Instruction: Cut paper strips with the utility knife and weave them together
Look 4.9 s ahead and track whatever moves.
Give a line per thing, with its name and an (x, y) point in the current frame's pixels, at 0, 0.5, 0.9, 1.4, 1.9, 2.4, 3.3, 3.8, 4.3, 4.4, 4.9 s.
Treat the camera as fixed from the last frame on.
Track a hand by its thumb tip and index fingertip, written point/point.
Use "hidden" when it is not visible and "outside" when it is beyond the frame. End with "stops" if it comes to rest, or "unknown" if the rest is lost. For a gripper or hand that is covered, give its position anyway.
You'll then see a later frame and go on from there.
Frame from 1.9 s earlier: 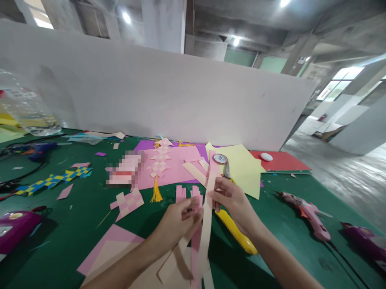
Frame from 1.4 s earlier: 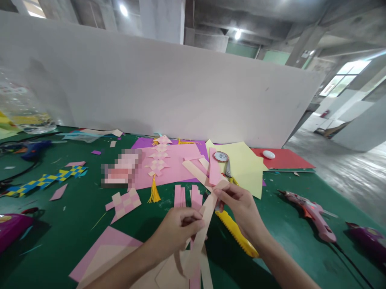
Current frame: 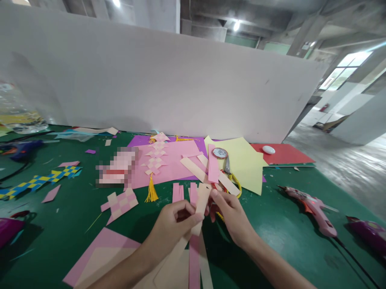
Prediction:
beige paper strip: (200, 209) (202, 215) (202, 218) (202, 220) (202, 221) (202, 222) (204, 222) (204, 222) (208, 218) stops
left hand: (204, 213)/(194, 223) (205, 221)/(199, 220) (206, 222)/(199, 229) (206, 225)/(204, 238) (208, 227)/(194, 239) (208, 230)/(198, 241) (212, 233)/(204, 247) (213, 237)/(201, 248) (214, 237)/(207, 252) (214, 237)/(206, 253) (213, 237)/(202, 253)
right hand: (210, 192)/(206, 209) (202, 200)/(207, 211) (201, 202)/(206, 213) (201, 205)/(208, 217) (203, 201)/(207, 210) (203, 203)/(215, 215) (204, 200)/(214, 213) (206, 200)/(214, 213) (212, 195)/(219, 209) (213, 195)/(219, 208) (215, 192)/(219, 206)

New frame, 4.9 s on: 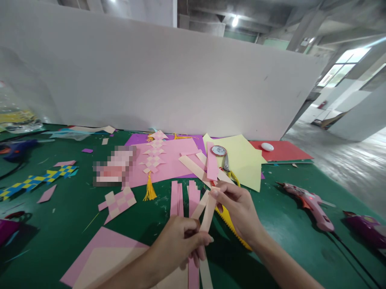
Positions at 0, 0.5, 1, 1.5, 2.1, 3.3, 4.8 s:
beige paper strip: (208, 214) (209, 212) (198, 232) (198, 237) (198, 240) (209, 219) (212, 210)
left hand: (212, 234)/(201, 250) (213, 231)/(208, 249) (206, 215)/(205, 237) (205, 221)/(209, 238) (205, 222)/(210, 237) (217, 238)/(202, 252) (206, 223)/(214, 239)
right hand: (213, 190)/(218, 203) (215, 186)/(218, 199) (199, 208)/(200, 215) (199, 210)/(199, 218) (198, 209)/(200, 220) (211, 191)/(213, 200) (224, 179)/(232, 196)

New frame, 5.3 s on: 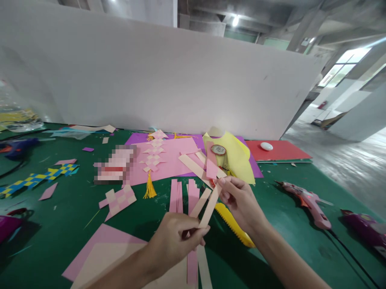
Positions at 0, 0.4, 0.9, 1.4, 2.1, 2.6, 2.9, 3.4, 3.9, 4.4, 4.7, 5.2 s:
beige paper strip: (210, 207) (200, 218) (178, 185) (180, 205) (179, 199) stops
beige paper strip: (200, 206) (193, 215) (185, 225) (203, 180) (201, 209) (192, 195) (196, 199) (198, 214) (195, 223) (202, 216) (201, 215) (199, 219)
left hand: (208, 229)/(205, 247) (202, 214)/(193, 234) (181, 186)/(175, 202) (182, 196)/(181, 194) (198, 223)/(207, 222) (196, 204)/(188, 217) (200, 210)/(195, 221) (201, 212)/(190, 214) (202, 211)/(195, 231) (205, 217)/(205, 228) (204, 215)/(205, 231) (208, 227)/(209, 231)
right hand: (219, 179)/(228, 195) (205, 190)/(208, 202) (190, 217)/(180, 218) (206, 192)/(213, 202) (199, 196)/(205, 202) (197, 212)/(195, 220) (200, 199)/(192, 198) (197, 202)/(208, 211) (196, 204)/(205, 214) (199, 198)/(207, 211) (201, 196)/(205, 207) (199, 198)/(205, 212)

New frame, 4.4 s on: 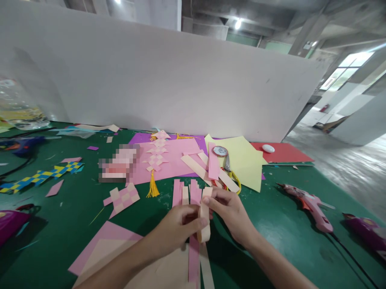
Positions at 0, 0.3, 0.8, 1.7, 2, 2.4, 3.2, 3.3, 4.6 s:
left hand: (209, 216)/(207, 227) (207, 214)/(208, 230) (211, 227)/(211, 230) (212, 226)/(215, 232) (213, 222)/(215, 234) (212, 221)/(214, 234) (212, 226)/(215, 227) (213, 225)/(215, 228) (214, 224)/(214, 233)
right hand: (203, 198)/(210, 210) (205, 196)/(208, 206) (202, 197)/(208, 212) (202, 197)/(206, 212) (203, 196)/(207, 213) (202, 197)/(207, 213) (205, 194)/(210, 207) (205, 194)/(211, 208) (211, 190)/(210, 201)

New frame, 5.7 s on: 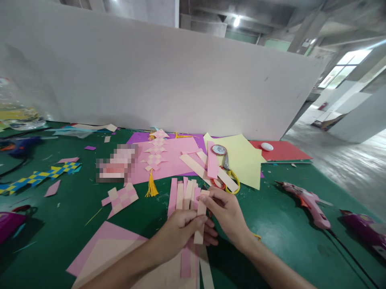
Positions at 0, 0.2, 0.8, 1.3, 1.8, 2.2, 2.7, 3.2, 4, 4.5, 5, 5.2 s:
beige paper strip: (201, 216) (201, 216) (199, 214) (201, 216) (201, 217) (205, 210) (208, 211) (210, 207) (211, 203) (205, 207) (204, 198) (204, 198)
left hand: (210, 215)/(213, 230) (210, 213)/(214, 229) (209, 211)/(211, 225) (209, 212)/(212, 228) (209, 216)/(214, 232) (212, 224)/(214, 235) (214, 234)/(218, 242) (212, 220)/(216, 240) (208, 218)/(216, 233) (210, 221)/(210, 227) (206, 207)/(201, 219) (206, 207)/(201, 220)
right hand: (202, 195)/(205, 207) (200, 197)/(202, 207) (199, 199)/(203, 211) (203, 195)/(210, 207) (202, 195)/(206, 204) (210, 188)/(214, 199) (216, 184)/(218, 196) (218, 181)/(219, 194) (220, 180)/(221, 193) (213, 184)/(215, 198) (215, 182)/(215, 194) (216, 183)/(215, 196)

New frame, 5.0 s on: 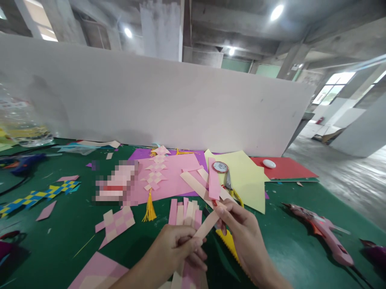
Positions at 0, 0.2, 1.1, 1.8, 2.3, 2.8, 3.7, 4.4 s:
beige paper strip: (207, 226) (207, 225) (198, 229) (172, 199) (184, 216) (181, 224) (182, 204) hidden
beige paper strip: hidden hidden hidden (159, 269) (184, 249) (225, 258) (196, 273) (197, 223)
left hand: (209, 238)/(204, 252) (209, 238)/(204, 254) (201, 230)/(202, 247) (178, 201)/(182, 208) (186, 213)/(188, 208) (194, 226)/(199, 213) (188, 214)/(186, 227) (195, 226)/(197, 253)
right hand: (218, 207)/(219, 222) (219, 208)/(219, 223) (208, 215)/(202, 211) (188, 241)/(187, 243) (201, 244)/(187, 249) (206, 232)/(202, 233) (200, 250)/(186, 244) (197, 232)/(208, 248)

